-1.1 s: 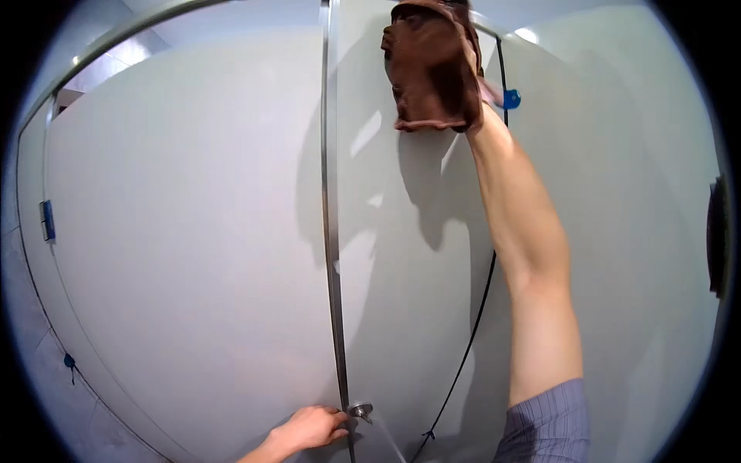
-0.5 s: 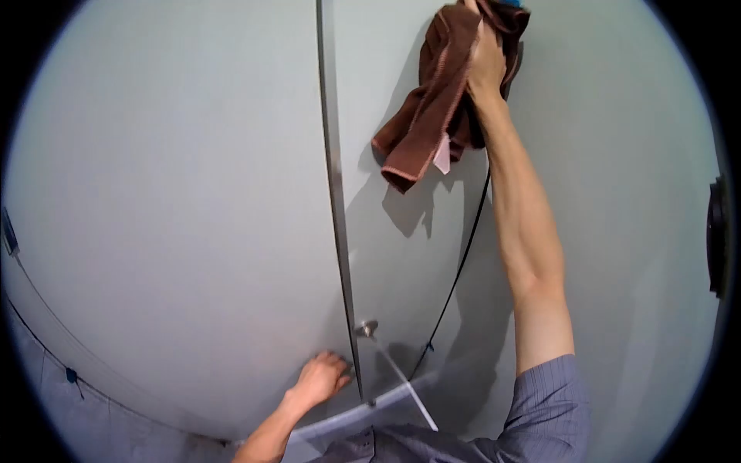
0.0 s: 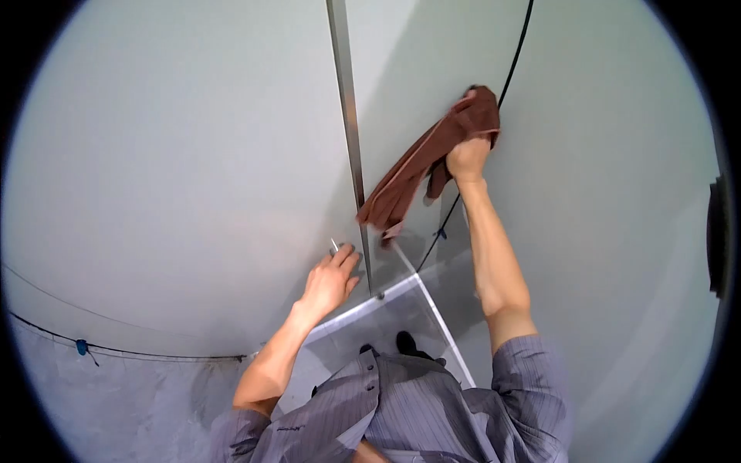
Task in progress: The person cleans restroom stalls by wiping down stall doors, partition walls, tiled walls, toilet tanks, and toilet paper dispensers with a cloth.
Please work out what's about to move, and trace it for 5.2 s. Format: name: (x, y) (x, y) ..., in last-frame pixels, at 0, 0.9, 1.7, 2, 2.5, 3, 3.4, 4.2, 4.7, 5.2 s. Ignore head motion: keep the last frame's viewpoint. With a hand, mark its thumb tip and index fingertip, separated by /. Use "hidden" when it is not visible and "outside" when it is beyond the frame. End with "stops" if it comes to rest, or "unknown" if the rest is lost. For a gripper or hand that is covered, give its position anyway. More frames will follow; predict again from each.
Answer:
brown cleaning cloth: (438, 145) (418, 240) (410, 322) (463, 378) (504, 394) (511, 382) (516, 387) (518, 394) (501, 414) (506, 376)
light grey stall door: (185, 174) (185, 174) (185, 174) (185, 174) (190, 221) (180, 211) (225, 259) hidden hidden outside
left hand: (354, 280)/(355, 258) (359, 275)/(358, 252) (359, 272)/(358, 250) (362, 276)/(358, 252) (348, 264)/(340, 262) (353, 273)/(345, 273) (368, 302)/(362, 302) (409, 312)/(405, 307) (536, 363)/(531, 364) (527, 383)/(519, 392)
right hand: (445, 128)/(455, 112) (396, 229)/(402, 227) (401, 313)/(398, 303) (449, 370)/(450, 369) (492, 390)/(494, 381) (507, 375)/(511, 369) (507, 381)/(511, 381) (505, 399)/(508, 398) (501, 403)/(500, 401) (498, 372)/(503, 373)

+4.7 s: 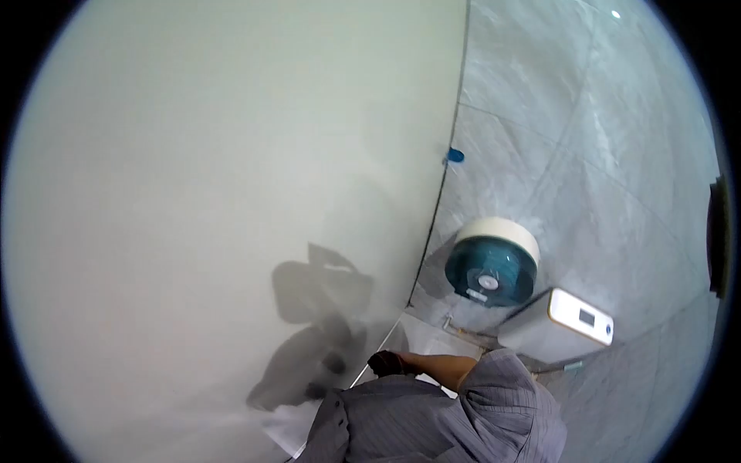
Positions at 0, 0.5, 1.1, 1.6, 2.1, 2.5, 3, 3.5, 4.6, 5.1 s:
brown cleaning cloth: (388, 363) (339, 413) (393, 459) outside outside outside outside outside hidden outside
left hand: (312, 393)/(317, 389) (335, 403)/(349, 401) (394, 440)/(400, 442) outside outside outside outside outside unknown
right hand: (375, 372)/(375, 371) (339, 410)/(340, 400) outside outside outside outside outside (570, 406)/(577, 394) unknown

